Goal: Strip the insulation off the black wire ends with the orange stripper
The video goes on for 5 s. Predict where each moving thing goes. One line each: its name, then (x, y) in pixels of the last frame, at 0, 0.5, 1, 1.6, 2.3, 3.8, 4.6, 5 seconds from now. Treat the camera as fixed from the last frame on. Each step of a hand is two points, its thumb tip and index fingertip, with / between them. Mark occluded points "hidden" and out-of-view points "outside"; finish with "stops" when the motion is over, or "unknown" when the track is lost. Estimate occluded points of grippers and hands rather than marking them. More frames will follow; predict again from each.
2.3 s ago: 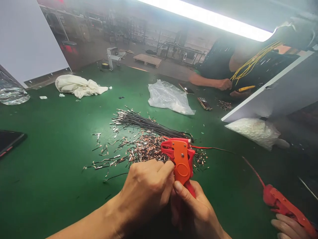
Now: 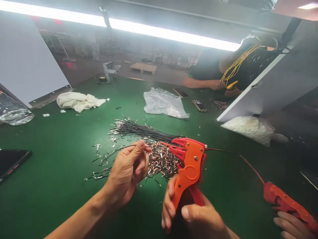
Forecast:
orange and red wire stripper: (191, 171) (188, 179) (193, 163) (188, 168) (180, 190) (183, 188) (186, 179) (185, 182)
thin black wire: (124, 147) (121, 148) (112, 153) (97, 160) (110, 147) (109, 144) hidden hidden
left hand: (143, 139)/(149, 152) (147, 143)/(151, 156) (198, 229)/(189, 225) (140, 150)/(144, 161) (141, 145)/(140, 161) (147, 146)/(141, 162) (151, 154)/(156, 159) (150, 155)/(154, 160)
right hand: (185, 215)/(173, 196) (187, 236)/(169, 206) (194, 207)/(174, 177) (187, 224)/(169, 183) outside/(160, 211) (177, 228)/(169, 219) (183, 215)/(177, 216) (183, 218)/(174, 222)

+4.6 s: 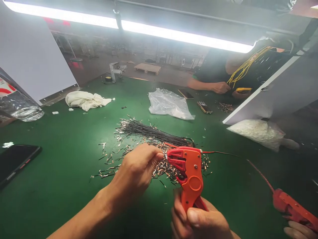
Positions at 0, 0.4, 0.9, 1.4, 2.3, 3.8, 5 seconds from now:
orange and red wire stripper: (193, 182) (193, 184) (190, 185) (190, 186) (188, 181) (198, 163) (199, 168)
thin black wire: hidden hidden (120, 142) (120, 140) hidden hidden (172, 188)
left hand: (159, 155)/(164, 160) (157, 156)/(162, 161) (159, 157)/(163, 162) (158, 157)/(161, 164) (157, 156)/(158, 162) (176, 186)/(175, 195) unknown
right hand: (191, 218)/(184, 219) (191, 221)/(181, 224) (188, 220)/(176, 221) (185, 216)/(176, 220) (178, 199)/(179, 210) (188, 186)/(182, 177) (194, 204)/(185, 187)

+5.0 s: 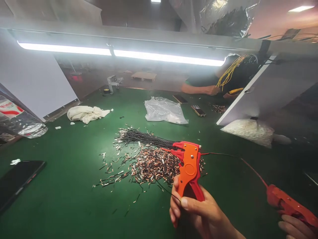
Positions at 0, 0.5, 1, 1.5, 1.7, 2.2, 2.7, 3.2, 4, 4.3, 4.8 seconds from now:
orange and red wire stripper: (190, 169) (191, 169) (190, 169) (179, 178) (179, 180) (176, 182) (179, 177) (184, 172) (183, 185) (183, 184) (199, 169)
thin black wire: (166, 190) (167, 188) (164, 188) (148, 180) (147, 185) (149, 189) (154, 182) (136, 145) (119, 153) (110, 157) (130, 178)
right hand: (185, 203)/(178, 188) (184, 202)/(178, 187) (184, 202)/(177, 187) (173, 212)/(166, 196) (172, 213)/(165, 197) (171, 215)/(164, 207) (171, 206)/(165, 194) (180, 208)/(170, 192) (181, 225)/(162, 207) (181, 219)/(163, 205) (183, 190)/(180, 178)

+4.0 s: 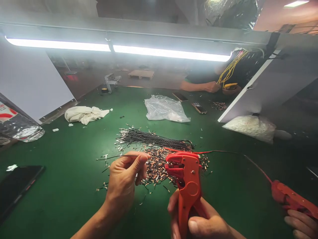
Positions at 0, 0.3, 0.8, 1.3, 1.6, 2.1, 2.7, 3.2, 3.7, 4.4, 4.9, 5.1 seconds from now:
orange and red wire stripper: (192, 187) (191, 186) (207, 169) (202, 172) (202, 172) (194, 174) (195, 161) (183, 164) (177, 172) (181, 173) stops
thin black wire: (123, 156) (114, 161) (137, 182) (138, 180) (137, 179) (137, 204) (134, 197) (144, 212) (135, 209) (139, 212) (140, 208) (142, 203)
left hand: (148, 155)/(147, 160) (146, 160)/(146, 165) (160, 181)/(162, 188) (166, 182)/(169, 189) (165, 180)/(167, 187) (172, 192)/(174, 200) (159, 182)/(159, 193) (170, 186)/(168, 197) (164, 180)/(163, 191) (168, 183)/(168, 194) (165, 180)/(164, 192) (166, 179)/(165, 190)
right hand: (193, 229)/(171, 210) (192, 223)/(172, 208) (192, 192)/(187, 179) (187, 190)/(185, 182) (189, 195)/(185, 183) (188, 196)/(185, 185) (198, 177)/(194, 169) (180, 175)/(189, 168) (177, 181)/(183, 167) (190, 199)/(214, 182) (237, 157)/(197, 145) (242, 160)/(190, 146)

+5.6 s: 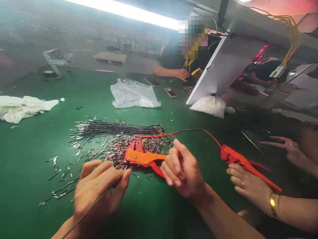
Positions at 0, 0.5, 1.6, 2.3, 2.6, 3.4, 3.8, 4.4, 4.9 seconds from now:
orange and red wire stripper: (147, 159) (147, 159) (147, 159) (147, 159) (146, 160) (143, 148) (144, 145) (141, 153) (139, 157)
thin black wire: (95, 202) (95, 205) (93, 209) (62, 205) (54, 193) hidden hidden hidden hidden
left hand: (128, 168)/(125, 181) (128, 170)/(126, 182) (131, 170)/(127, 183) (117, 164)/(116, 169) (112, 159)/(113, 161) (116, 172)/(117, 178) (151, 208)/(144, 209) (154, 213)/(151, 224) (113, 186)/(114, 195)
right hand: (176, 140)/(181, 170) (191, 133)/(163, 136) (180, 139)/(193, 166) (152, 186)/(158, 163) (158, 175)/(161, 162) (156, 185)/(146, 166) (152, 166)/(143, 165) (167, 200)/(142, 169) (162, 168)/(141, 172)

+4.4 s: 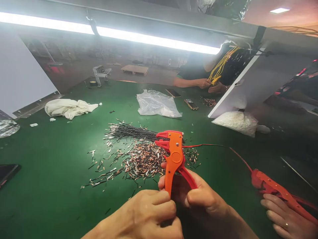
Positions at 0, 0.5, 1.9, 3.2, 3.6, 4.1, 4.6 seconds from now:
orange and red wire stripper: (175, 158) (176, 161) (175, 177) (165, 186) (164, 185) (170, 183) (170, 181)
thin black wire: hidden hidden (115, 227) outside outside (157, 192) (158, 192)
left hand: (178, 221)/(174, 232) (147, 183)/(149, 191) (138, 177)/(140, 193) (148, 192)/(150, 206) (150, 194)/(150, 208) (149, 194)/(152, 209) (152, 196)/(153, 208)
right hand: (193, 211)/(169, 174) (189, 176)/(169, 177) (190, 208)/(163, 185) (178, 206)/(159, 215) (172, 204)/(162, 215) (182, 228)/(157, 205) (172, 203)/(164, 207)

